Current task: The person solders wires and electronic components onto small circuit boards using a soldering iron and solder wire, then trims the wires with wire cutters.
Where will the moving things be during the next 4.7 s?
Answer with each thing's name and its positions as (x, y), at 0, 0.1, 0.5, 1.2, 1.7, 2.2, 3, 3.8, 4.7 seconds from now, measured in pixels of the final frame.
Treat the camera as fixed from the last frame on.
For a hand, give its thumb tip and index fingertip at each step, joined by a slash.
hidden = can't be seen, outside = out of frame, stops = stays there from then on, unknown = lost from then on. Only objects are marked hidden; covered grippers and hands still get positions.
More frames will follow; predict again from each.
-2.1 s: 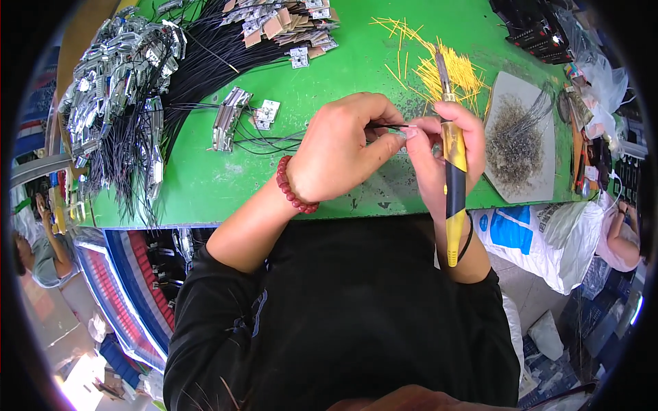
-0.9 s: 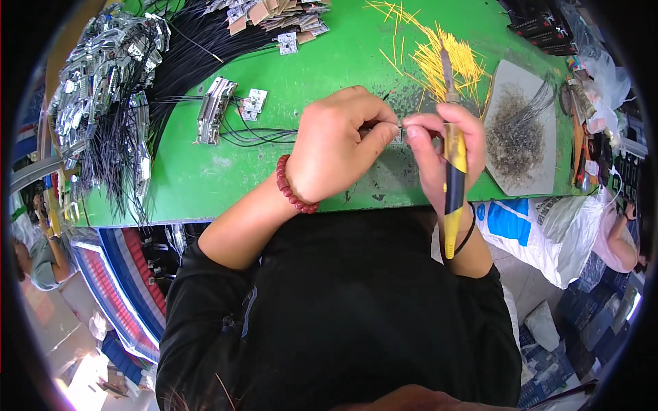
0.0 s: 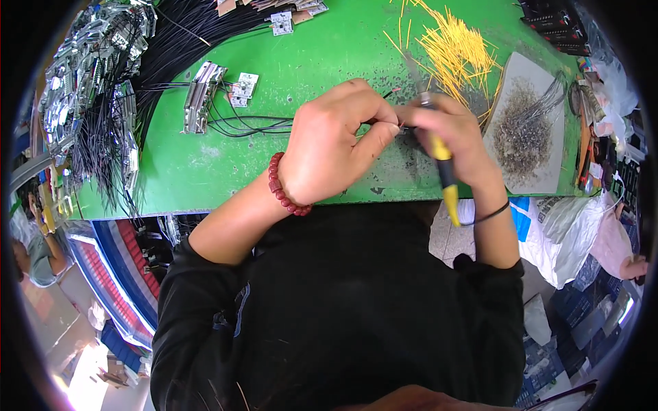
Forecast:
yellow and black soldering iron: (437, 142) (423, 138) (413, 136) (540, 187) (541, 187) (469, 184) (468, 181) (468, 178) (472, 175)
bunch of thin black wires: (265, 125) (267, 126) (284, 118) (290, 114) (285, 116) stops
left hand: (390, 128)/(388, 123) (388, 129)/(386, 124) (384, 129)/(384, 124) (371, 128)/(373, 126) (376, 125)/(375, 124) (380, 124)/(379, 121) (382, 124)/(382, 121) (379, 122)/(380, 118) (380, 119)/(378, 117)
right hand: (422, 129)/(411, 111) (412, 133)/(396, 115) (396, 131)/(392, 104) (532, 169)/(536, 161) (535, 172)/(537, 166) (449, 174)/(457, 161) (449, 173)/(459, 160) (449, 168)/(456, 157) (460, 164)/(469, 148)

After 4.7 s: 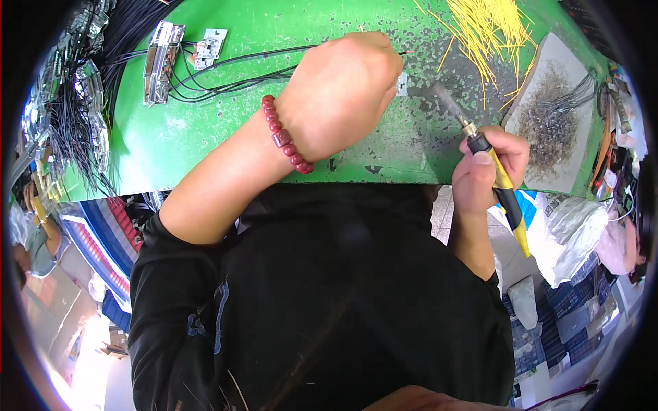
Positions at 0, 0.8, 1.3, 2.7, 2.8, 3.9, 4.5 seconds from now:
yellow and black soldering iron: (491, 166) (469, 99) (436, 119) (557, 207) (558, 205) (491, 167) (484, 161)
small white circuit board: (401, 84) (399, 84) (399, 89) (385, 83) (387, 84) (400, 87) (402, 85)
bunch of thin black wires: (257, 76) (249, 77) (251, 78) (245, 82) (250, 80) stops
left hand: (382, 82)/(379, 79) (391, 86)/(383, 77) (392, 70)/(385, 65) (368, 87)/(364, 81) (371, 87)/(367, 81) (388, 82)/(381, 77) (390, 82)/(380, 76)
right hand: (479, 151)/(491, 131) (424, 71)/(441, 42) (411, 99)/(417, 66) (564, 190)/(564, 173) (562, 187)/(564, 174) (468, 150)/(478, 136) (457, 144)/(469, 128)

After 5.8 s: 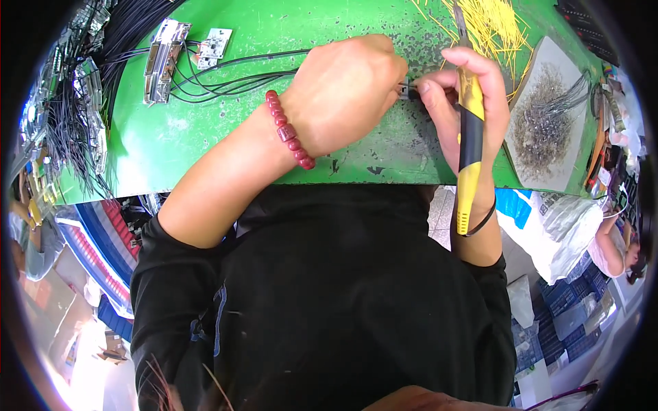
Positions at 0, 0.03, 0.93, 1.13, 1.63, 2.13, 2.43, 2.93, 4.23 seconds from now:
yellow and black soldering iron: (470, 108) (469, 108) (453, 114) (447, 117) (450, 115) (496, 159) (494, 167) (442, 114) (473, 142)
small white circuit board: (404, 90) (404, 90) (403, 86) (402, 86) (405, 84) (401, 86) (401, 85) (405, 83) (415, 106)
bunch of thin black wires: (255, 77) (255, 77) (254, 79) (253, 79) (255, 78) (253, 80) (255, 79) (252, 83) (246, 96)
left hand: (387, 87)/(382, 78) (387, 88)/(383, 79) (386, 86)/(382, 78) (386, 86)/(382, 78) (389, 83)/(382, 77) (382, 83)/(374, 80) (382, 82)/(372, 79) (389, 83)/(383, 75) (402, 121)/(396, 113)
right hand: (422, 83)/(441, 52) (421, 84)/(441, 55) (421, 87)/(431, 64) (416, 92)/(428, 70) (415, 91)/(431, 68) (499, 160)/(478, 95) (483, 150)/(479, 118) (415, 97)/(418, 67) (421, 115)/(457, 89)

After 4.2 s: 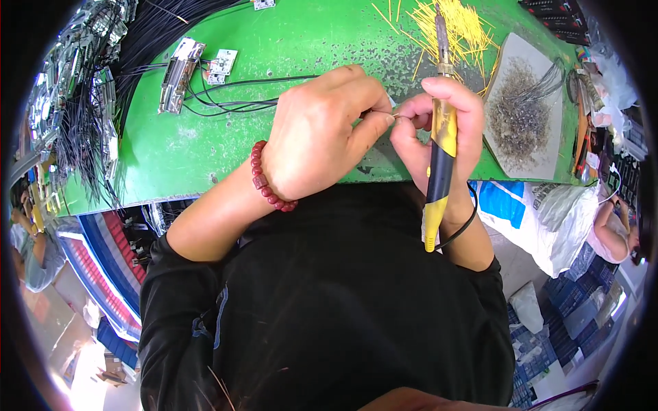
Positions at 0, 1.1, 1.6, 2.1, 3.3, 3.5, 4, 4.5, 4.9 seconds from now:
yellow and black soldering iron: (444, 128) (432, 130) (409, 131) (408, 132) (418, 146) (418, 146) (473, 165) (459, 171) (455, 169)
small white circuit board: (391, 105) (381, 113) (375, 116) stops
left hand: (382, 119)/(376, 112) (368, 117)/(365, 113) (354, 123)/(354, 121) (352, 118)/(356, 114) (362, 119)/(361, 115) stops
right hand: (399, 114)/(422, 84) (409, 120)/(403, 102) (384, 126)/(380, 103) (384, 125)/(382, 96) (394, 129)/(388, 113) (392, 130)/(388, 111) (476, 162)/(458, 111) (437, 161)/(442, 146) (431, 159)/(438, 144)

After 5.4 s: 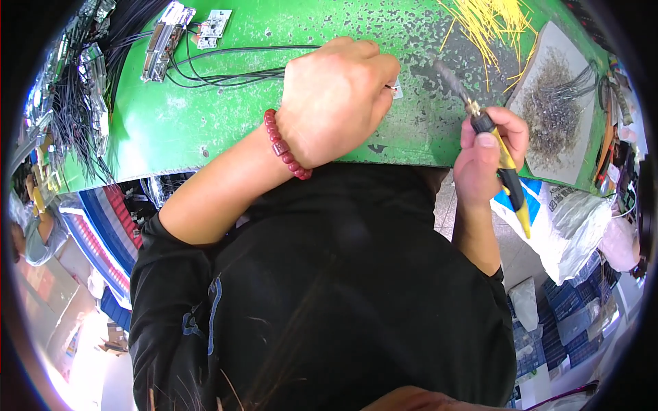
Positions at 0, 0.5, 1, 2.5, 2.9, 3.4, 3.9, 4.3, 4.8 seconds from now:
yellow and black soldering iron: (497, 147) (455, 110) (451, 108) (486, 162) (484, 160) (491, 162) (491, 160) (491, 160) (485, 152)
right hand: (485, 133)/(493, 106) (399, 90)/(425, 56) (408, 89)/(423, 59) (460, 144)/(469, 130) (457, 142)/(467, 128) (475, 146)/(483, 131) (473, 146)/(479, 127) (471, 143)/(479, 129) (465, 135)/(473, 124)

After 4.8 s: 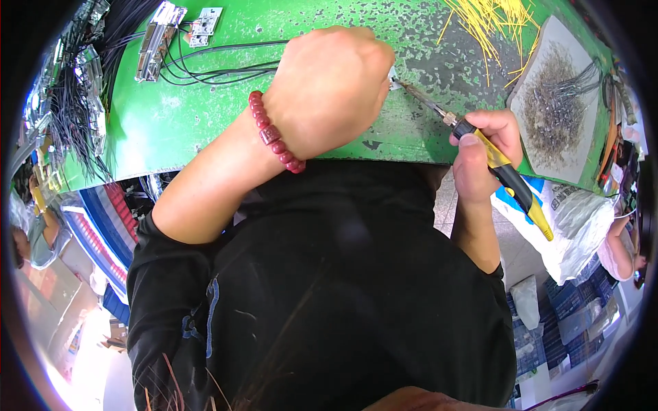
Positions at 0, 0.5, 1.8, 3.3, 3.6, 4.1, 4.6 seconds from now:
yellow and black soldering iron: (485, 150) (483, 144) (423, 125) (555, 4) outside outside outside
bunch of thin black wires: (244, 70) (240, 70) (233, 65) (215, 76) stops
left hand: (376, 71)/(364, 74) (376, 73)/(363, 74) (361, 96)/(358, 86) unknown
right hand: (464, 132)/(473, 121) (458, 129)/(469, 116) (404, 103)/(399, 78) unknown

